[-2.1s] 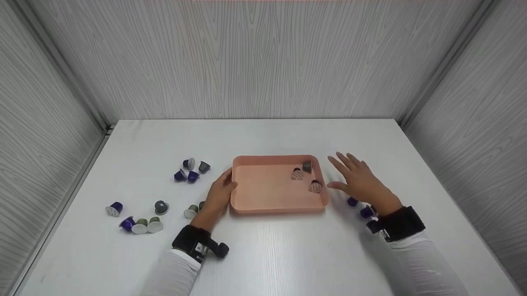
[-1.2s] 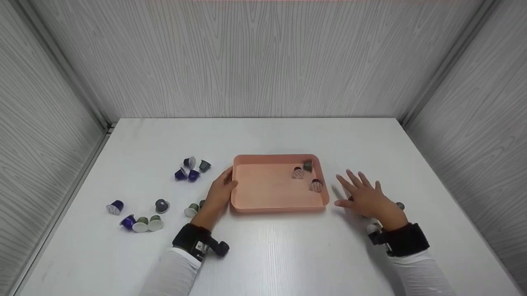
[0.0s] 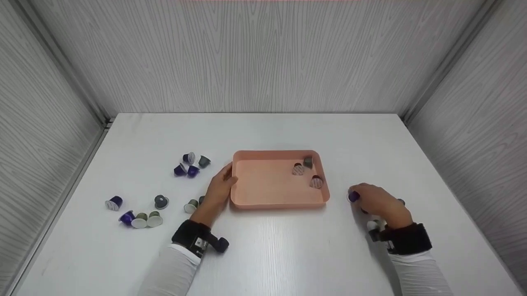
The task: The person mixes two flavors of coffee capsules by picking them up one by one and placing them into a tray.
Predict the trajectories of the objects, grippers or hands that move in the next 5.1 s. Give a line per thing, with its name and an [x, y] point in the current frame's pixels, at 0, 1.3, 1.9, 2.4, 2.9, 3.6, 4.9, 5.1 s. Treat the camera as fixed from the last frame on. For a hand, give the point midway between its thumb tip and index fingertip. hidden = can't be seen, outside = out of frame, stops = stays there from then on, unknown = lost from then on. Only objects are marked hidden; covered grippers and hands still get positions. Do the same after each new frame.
purple coffee capsule: [353, 197] [347, 192] [349, 190] [349, 189] [347, 188] [346, 178] [318, 155] [312, 153]
right hand: [350, 193] [344, 188] [342, 188] [342, 187] [338, 186] [338, 175] [312, 152] [306, 151]

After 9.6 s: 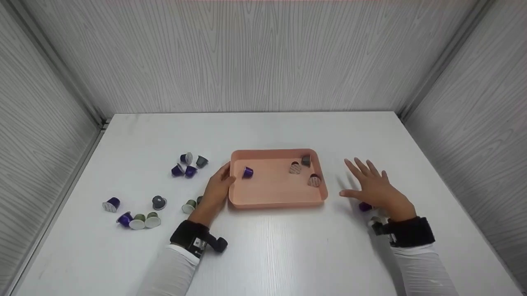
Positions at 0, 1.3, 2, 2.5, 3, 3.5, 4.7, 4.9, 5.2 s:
purple coffee capsule: [365, 206] [369, 207] [365, 196] [362, 191] [366, 188] [367, 181] [346, 166] [339, 165] [328, 164]
right hand: [339, 172] [364, 192] [361, 193] [357, 188] [358, 187] [358, 179] [338, 162] [332, 161] [321, 161]

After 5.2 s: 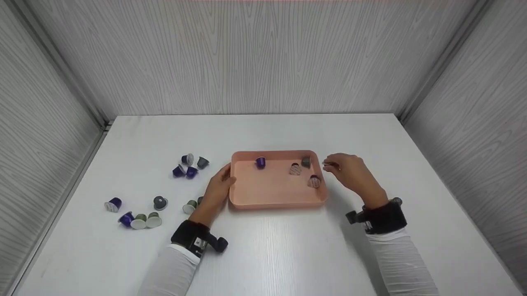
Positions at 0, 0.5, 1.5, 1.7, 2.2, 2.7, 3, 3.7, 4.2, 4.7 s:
purple coffee capsule: [328, 165] [313, 164] [295, 180] stops
right hand: [321, 162] [306, 163] [292, 174] [293, 175] [299, 171] [306, 171] [311, 170] [334, 169] [351, 170] [357, 182]

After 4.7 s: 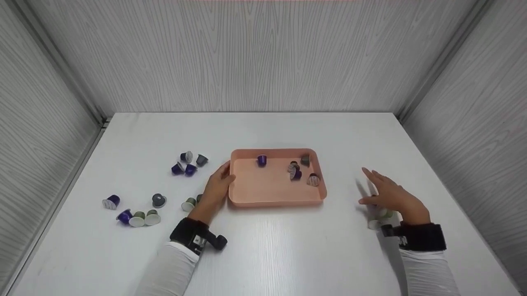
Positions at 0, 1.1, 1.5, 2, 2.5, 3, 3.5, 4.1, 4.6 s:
purple coffee capsule: hidden [374, 197] [373, 197] [373, 197] [370, 197] [367, 189] [361, 186] [352, 177] [339, 164]
right hand: [357, 181] [365, 193] [365, 194] [368, 198] [364, 193] [361, 185] [355, 182] [346, 172] [333, 161]

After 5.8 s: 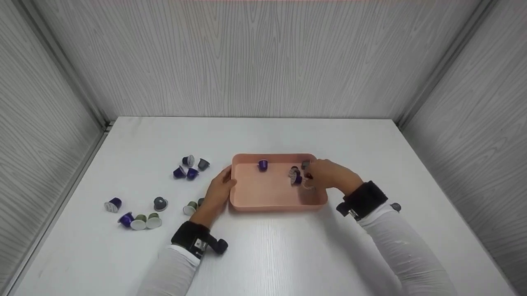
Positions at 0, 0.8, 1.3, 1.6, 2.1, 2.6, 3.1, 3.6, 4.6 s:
purple coffee capsule: [307, 182] [308, 194] [316, 198] stops
right hand: [306, 180] [305, 189] [307, 182] [311, 183] [319, 180] [330, 182] [350, 184] [363, 194] [371, 202]

